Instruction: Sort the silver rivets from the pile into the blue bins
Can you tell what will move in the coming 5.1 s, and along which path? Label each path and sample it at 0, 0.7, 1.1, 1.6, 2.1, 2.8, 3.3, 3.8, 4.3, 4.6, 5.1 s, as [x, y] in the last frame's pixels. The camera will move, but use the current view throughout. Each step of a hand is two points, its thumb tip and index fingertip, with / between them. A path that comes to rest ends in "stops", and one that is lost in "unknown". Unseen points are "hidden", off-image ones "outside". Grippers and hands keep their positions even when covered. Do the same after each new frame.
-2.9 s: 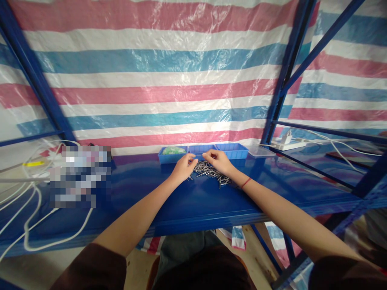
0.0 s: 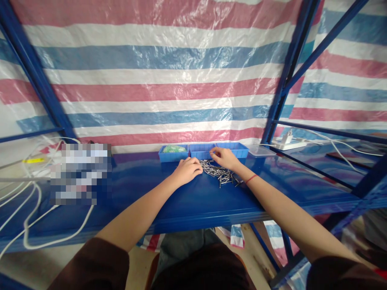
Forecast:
silver rivet: hidden [201, 160] [200, 155] [227, 140] hidden hidden hidden hidden hidden hidden hidden
silver rivet: hidden hidden hidden hidden hidden hidden [200, 165] [202, 156] [200, 158] [201, 156] [202, 155]
left hand: [203, 170]/[203, 172] [200, 157]/[201, 157] [198, 155]/[198, 155] [201, 161]/[202, 160] [200, 164]/[203, 163] [200, 164]/[203, 163] [200, 165]/[203, 163] [200, 159]/[200, 158] [200, 157]/[200, 157] [199, 156]/[199, 156] [200, 159]/[199, 157]
right hand: [213, 155]/[211, 154] [201, 164]/[202, 167] [202, 158]/[203, 159] [226, 140]/[226, 144] [205, 172]/[202, 168] [206, 170]/[203, 172] [206, 169]/[204, 171] [203, 156]/[203, 156] [201, 160]/[201, 165] [201, 159]/[202, 159] [204, 153]/[204, 153]

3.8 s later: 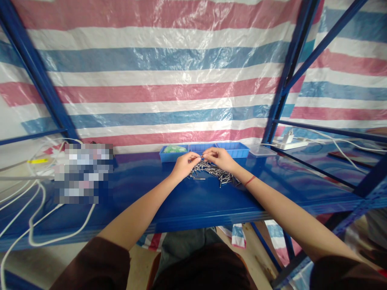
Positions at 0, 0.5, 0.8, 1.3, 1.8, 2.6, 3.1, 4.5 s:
silver rivet: [202, 156] [200, 158] [201, 156] [202, 155] [227, 142] hidden hidden hidden
silver rivet: [201, 179] [201, 179] [201, 179] [201, 179] [202, 179] [202, 159] [202, 156] hidden
left hand: [200, 159]/[200, 158] [200, 157]/[200, 157] [200, 156]/[200, 156] [200, 159]/[199, 157] [201, 180]/[200, 180] [201, 157]/[200, 157] [200, 157]/[200, 156] [203, 172]/[200, 162]
right hand: [203, 156]/[203, 156] [201, 160]/[201, 164] [201, 159]/[202, 159] [204, 153]/[204, 153] [226, 144]/[227, 144] [203, 163]/[203, 165] [203, 159]/[204, 158] [202, 167]/[199, 165]

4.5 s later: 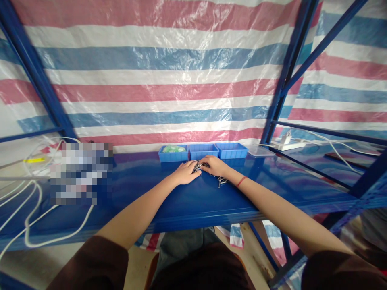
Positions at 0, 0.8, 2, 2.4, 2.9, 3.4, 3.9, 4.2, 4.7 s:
silver rivet: hidden hidden hidden hidden hidden [203, 165] [199, 159] stops
left hand: [202, 172]/[199, 162] [200, 161]/[201, 159] [197, 154]/[198, 153] [197, 157]/[198, 157] [200, 170]/[198, 165] [201, 172]/[199, 164] [198, 163]/[197, 159] [196, 157]/[197, 158] [197, 156]/[197, 158]
right hand: [201, 167]/[197, 166] [203, 154]/[203, 153] [199, 157]/[200, 159] [204, 151]/[206, 156] [215, 150]/[215, 151] [204, 166]/[203, 168] [202, 160]/[201, 162] [199, 161]/[198, 163] [198, 161]/[197, 164]

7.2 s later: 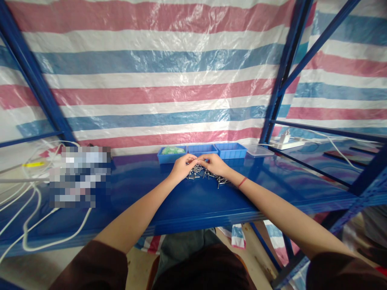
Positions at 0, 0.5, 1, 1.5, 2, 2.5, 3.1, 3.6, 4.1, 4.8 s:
silver rivet: [198, 160] [198, 160] [198, 156] [223, 142] hidden hidden hidden hidden hidden hidden
silver rivet: hidden hidden hidden hidden hidden [200, 166] [197, 158] [198, 158] [198, 154] hidden
left hand: [198, 161]/[198, 160] [196, 158]/[196, 159] [194, 158]/[195, 159] [197, 164]/[199, 163] [197, 166]/[200, 167] [197, 166]/[200, 168] [197, 160]/[196, 159] [196, 158]/[197, 158] [195, 157]/[195, 156] [199, 164]/[199, 164]
right hand: [198, 161]/[195, 163] [198, 163]/[198, 164] [201, 154]/[201, 157] [222, 146]/[222, 144] [203, 167]/[200, 167] [203, 166]/[201, 168] [199, 160]/[199, 162] [197, 162]/[197, 164] [200, 155]/[199, 155] [223, 142]/[226, 141]

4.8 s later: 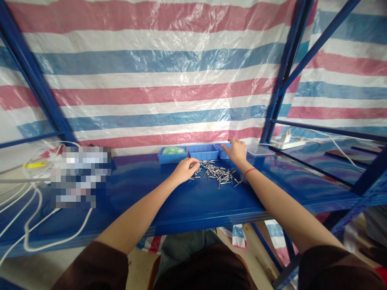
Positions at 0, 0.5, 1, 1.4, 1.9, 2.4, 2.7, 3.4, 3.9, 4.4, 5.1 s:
silver rivet: hidden [203, 166] [199, 159] [199, 158] [198, 154] [199, 154] [198, 157] hidden hidden hidden hidden
silver rivet: hidden hidden hidden hidden hidden hidden hidden hidden hidden [206, 165] [199, 158]
left hand: [199, 164]/[200, 164] [204, 179]/[199, 165] [198, 161]/[198, 157] [197, 158]/[197, 159] [195, 157]/[195, 156] [197, 159]/[197, 159] [196, 159]/[196, 158] [200, 168]/[198, 162] [205, 180]/[201, 165] [204, 179]/[202, 167] [198, 159]/[198, 159]
right hand: [223, 142]/[226, 141] [204, 168]/[204, 168] [202, 159]/[201, 161] [199, 162]/[197, 162] [201, 154]/[201, 154] [200, 155]/[199, 153] [201, 158]/[199, 158] [221, 150]/[219, 149] [209, 163]/[206, 162] [208, 165]/[205, 168] [200, 162]/[197, 162]

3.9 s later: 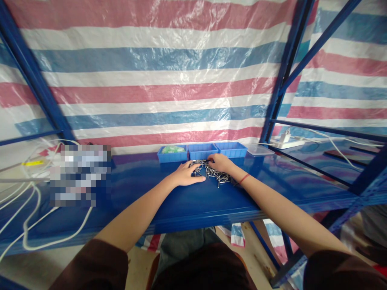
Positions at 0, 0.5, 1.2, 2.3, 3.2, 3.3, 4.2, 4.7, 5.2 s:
silver rivet: hidden [206, 164] [199, 157] [225, 140] hidden hidden hidden hidden hidden
silver rivet: hidden hidden hidden hidden [205, 163] [206, 163] [199, 159] [199, 156] [227, 142]
left hand: [205, 179]/[201, 165] [204, 178]/[202, 166] [198, 158]/[198, 158] [199, 162]/[200, 161] [206, 179]/[203, 165] [206, 177]/[202, 165] [197, 159]/[197, 159] [197, 159]/[197, 159] [201, 164]/[201, 164]
right hand: [209, 163]/[207, 161] [208, 164]/[205, 167] [200, 161]/[198, 161] [224, 141]/[223, 140] [207, 162]/[206, 165] [208, 162]/[207, 165] [198, 162]/[198, 164] [200, 157]/[199, 156] [225, 143]/[224, 140]

